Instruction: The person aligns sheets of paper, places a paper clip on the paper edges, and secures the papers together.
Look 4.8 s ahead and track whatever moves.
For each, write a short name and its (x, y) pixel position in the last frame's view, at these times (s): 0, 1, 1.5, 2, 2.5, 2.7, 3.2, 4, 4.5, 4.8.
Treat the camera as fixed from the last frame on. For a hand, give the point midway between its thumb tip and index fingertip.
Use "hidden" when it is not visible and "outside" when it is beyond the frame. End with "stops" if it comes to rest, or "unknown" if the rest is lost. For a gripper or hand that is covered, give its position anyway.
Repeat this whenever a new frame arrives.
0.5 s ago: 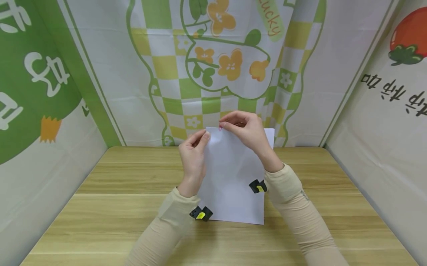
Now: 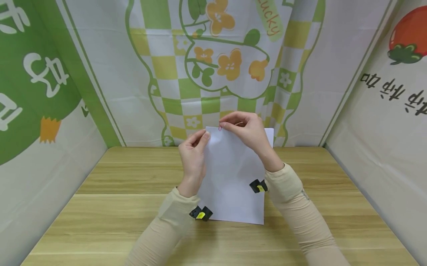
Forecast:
right hand: (215, 123) (216, 124) (217, 124) (218, 124) (218, 126) (217, 126) (218, 127) (217, 130) stops

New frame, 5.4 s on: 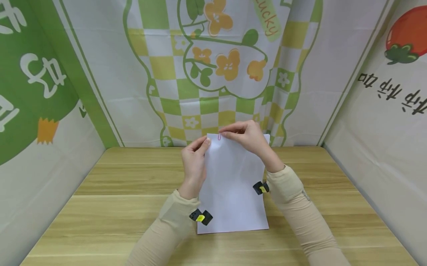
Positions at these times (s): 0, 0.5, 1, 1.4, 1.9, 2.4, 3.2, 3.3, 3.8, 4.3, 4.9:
right hand: (216, 132) (215, 133) (217, 133) (217, 134) (217, 135) (216, 136) (224, 137) (226, 137) (236, 137) (242, 137) (250, 135)

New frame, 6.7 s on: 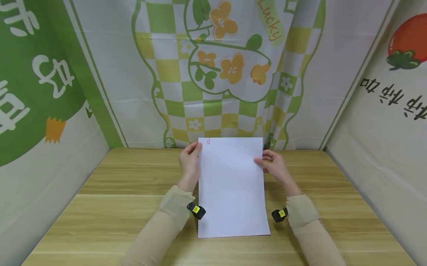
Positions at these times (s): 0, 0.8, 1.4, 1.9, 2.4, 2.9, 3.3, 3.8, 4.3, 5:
pink paper clip: (209, 141) (209, 146) (209, 147) (210, 150) (211, 151) (211, 153) (212, 155) (213, 157) stops
left hand: (195, 142) (198, 150) (199, 152) (201, 155) (200, 158) (201, 160) stops
right hand: (249, 158) (247, 160) (246, 161) (245, 163) (245, 164) (246, 166) (246, 167) stops

